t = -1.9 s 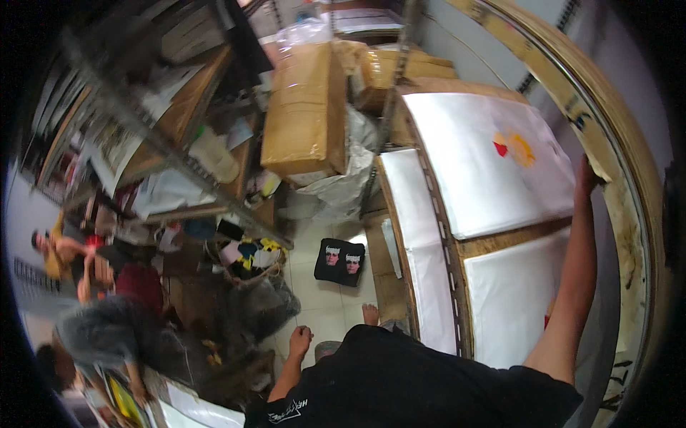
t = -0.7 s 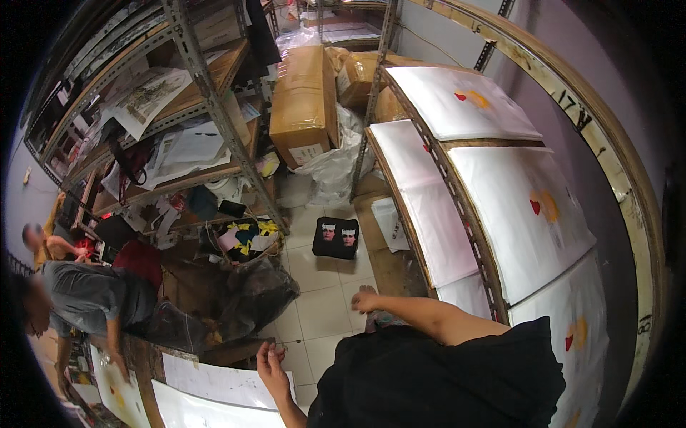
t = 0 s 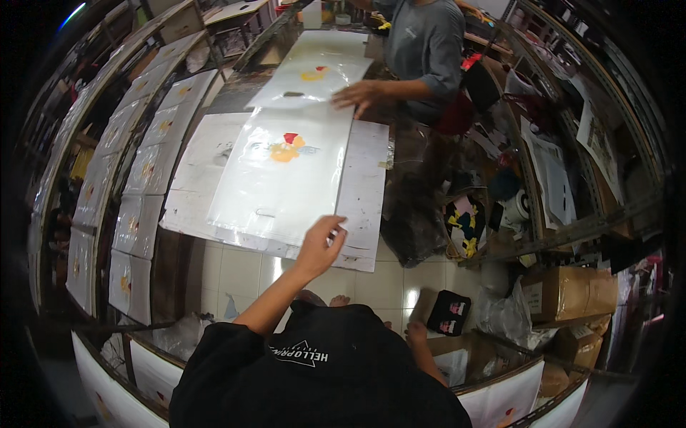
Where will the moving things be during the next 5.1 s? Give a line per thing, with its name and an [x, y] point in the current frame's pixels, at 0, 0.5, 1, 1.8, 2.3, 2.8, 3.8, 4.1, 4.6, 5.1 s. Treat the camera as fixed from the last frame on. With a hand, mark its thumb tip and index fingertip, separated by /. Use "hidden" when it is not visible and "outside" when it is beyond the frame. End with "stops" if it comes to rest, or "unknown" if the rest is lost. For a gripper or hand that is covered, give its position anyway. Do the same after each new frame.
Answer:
white printed plastic bag: [311, 77] [314, 163] [461, 252] [518, 348] [478, 410] [473, 418] [513, 398] stops
left hand: [345, 234]/[344, 219] [362, 218]/[363, 211] [494, 267]/[498, 245] [560, 322]/[560, 304] [432, 307]/[433, 303] [396, 301]/[395, 298] [409, 302]/[420, 295] [339, 274]/[353, 261] [319, 264]/[331, 250] [314, 233]/[321, 221]
right hand: [408, 324]/[407, 322] [406, 310]/[408, 307] [447, 312]/[452, 304] [511, 399]/[515, 400] outside outside [404, 311]/[417, 307] [367, 354]/[373, 354] [370, 326]/[381, 321] [361, 346]/[370, 343]

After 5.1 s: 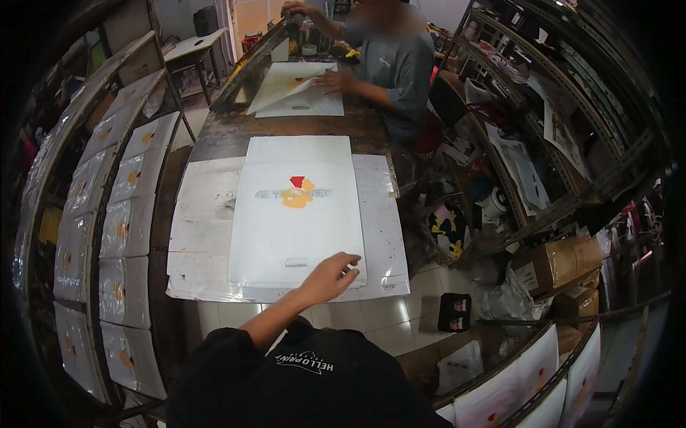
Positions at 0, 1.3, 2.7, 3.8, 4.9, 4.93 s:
white printed plastic bag: [295, 89] [459, 297] [460, 418] [491, 410] stops
left hand: [356, 273]/[358, 260] [504, 303]/[505, 292] [402, 362]/[401, 361] [364, 356]/[367, 353] [266, 288]/[269, 268] [266, 287]/[269, 267]
right hand: [389, 365]/[396, 361] [441, 353]/[445, 344] outside outside [340, 393]/[341, 391] [341, 390]/[342, 388]

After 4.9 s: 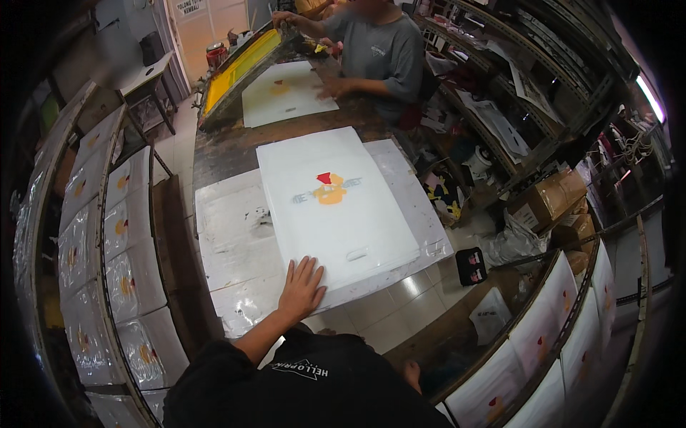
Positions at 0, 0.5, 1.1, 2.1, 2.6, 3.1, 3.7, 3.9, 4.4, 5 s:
white printed plastic bag: [284, 94] [284, 94] [293, 174] [500, 341] [493, 357] [460, 402] [456, 410] [455, 415] [487, 389] [487, 389]
left hand: [322, 292]/[320, 271] [317, 272]/[313, 251] [313, 219]/[312, 214] [513, 322]/[515, 321] [503, 305]/[501, 304] [474, 346]/[482, 335] [347, 362]/[347, 357] [349, 362]/[349, 357] [364, 355]/[370, 349] [344, 311]/[348, 300]
right hand: [404, 366]/[404, 364] [391, 359]/[392, 358] [390, 366]/[392, 365] [419, 394]/[424, 389] [463, 412]/[466, 412] outside outside outside [450, 398]/[458, 400] [432, 358]/[438, 353]

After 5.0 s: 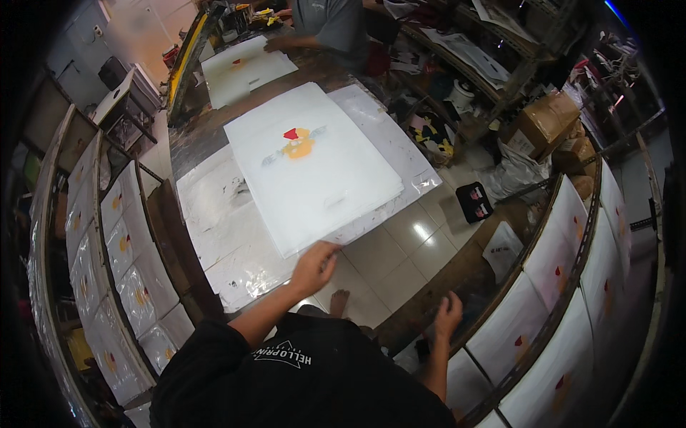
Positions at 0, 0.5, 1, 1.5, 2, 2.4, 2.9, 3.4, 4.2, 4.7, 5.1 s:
white printed plastic bag: [247, 70] [247, 70] [247, 70] [247, 70] [247, 70] [247, 70] [247, 70] [252, 136] [283, 254] [367, 328] [396, 381]
left hand: [336, 262]/[338, 249] [293, 248]/[281, 226] [288, 244]/[277, 225] [300, 252]/[288, 231] [297, 254]/[288, 232] [272, 241]/[275, 229] [229, 199]/[219, 180] [218, 195]/[219, 190] [319, 283]/[329, 258] [431, 356]/[427, 351] [434, 355]/[430, 354]
right hand: [445, 301]/[451, 295] [356, 344]/[361, 339] [377, 339]/[380, 338] [371, 352]/[373, 352] [346, 326]/[351, 324] [352, 347]/[358, 347] [349, 338]/[352, 337] [342, 343]/[348, 339] [336, 295]/[339, 277] [383, 408]/[390, 394] [360, 423]/[367, 417]

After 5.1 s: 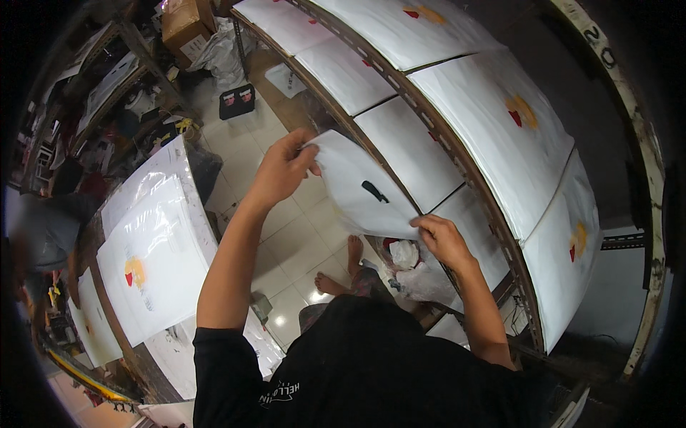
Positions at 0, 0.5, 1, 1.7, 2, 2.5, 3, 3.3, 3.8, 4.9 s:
white printed plastic bag: [359, 190] [380, 159] [451, 170] [444, 158] [423, 141] stops
white printed plastic bag: [94, 319] [94, 319] [94, 319] [94, 319] [94, 319] [94, 319] [94, 319] [94, 319] [94, 319] [267, 287]
left hand: [317, 148]/[319, 152] [346, 112]/[348, 116] [372, 136]/[375, 123] [396, 183]/[400, 165] [383, 216]/[387, 192] [258, 322]/[241, 313] [238, 353]/[216, 350] [237, 353]/[216, 350] [179, 364]/[157, 368] [236, 279]/[200, 247]
right hand: [423, 231]/[414, 223] [473, 188]/[473, 182] [514, 132]/[513, 137] [510, 138]/[516, 140] [426, 177]/[426, 168] [338, 216]/[332, 211] [283, 284]/[275, 277] [282, 284]/[276, 276] [295, 289]/[290, 282] [299, 284]/[279, 272]

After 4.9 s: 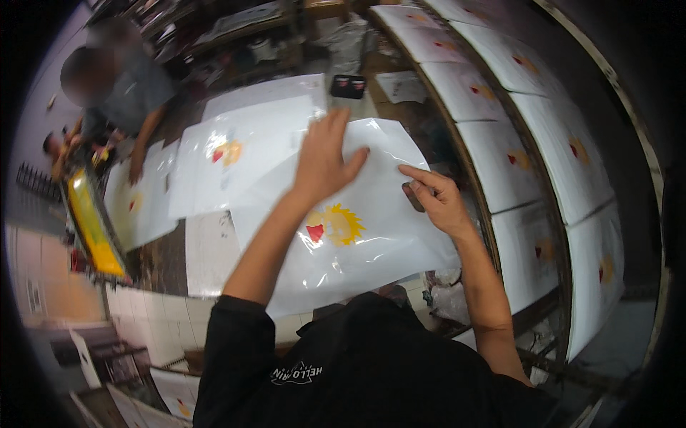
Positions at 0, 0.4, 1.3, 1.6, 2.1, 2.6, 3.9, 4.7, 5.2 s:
white printed plastic bag: [343, 219] [447, 220] [521, 225] [520, 257] [522, 264] [514, 265] [489, 289] stops
white printed plastic bag: [236, 155] [236, 155] [236, 155] [236, 155] [236, 155] [236, 155] [236, 155] [236, 155] [207, 225]
left hand: [366, 157]/[353, 119] [501, 155]/[495, 158] [525, 176]/[524, 175] [513, 204]/[511, 202] [482, 264]/[496, 254] [483, 263]/[497, 248] [246, 279]/[236, 261] [211, 271]/[191, 257] [243, 279]/[243, 270]
right hand: [412, 185]/[400, 171] [509, 248]/[507, 231] [555, 287]/[559, 285] [576, 271]/[578, 270] [578, 280]/[580, 279] [574, 288]/[577, 289] [404, 218]/[411, 204] [389, 237]/[392, 225] [307, 277]/[307, 256]

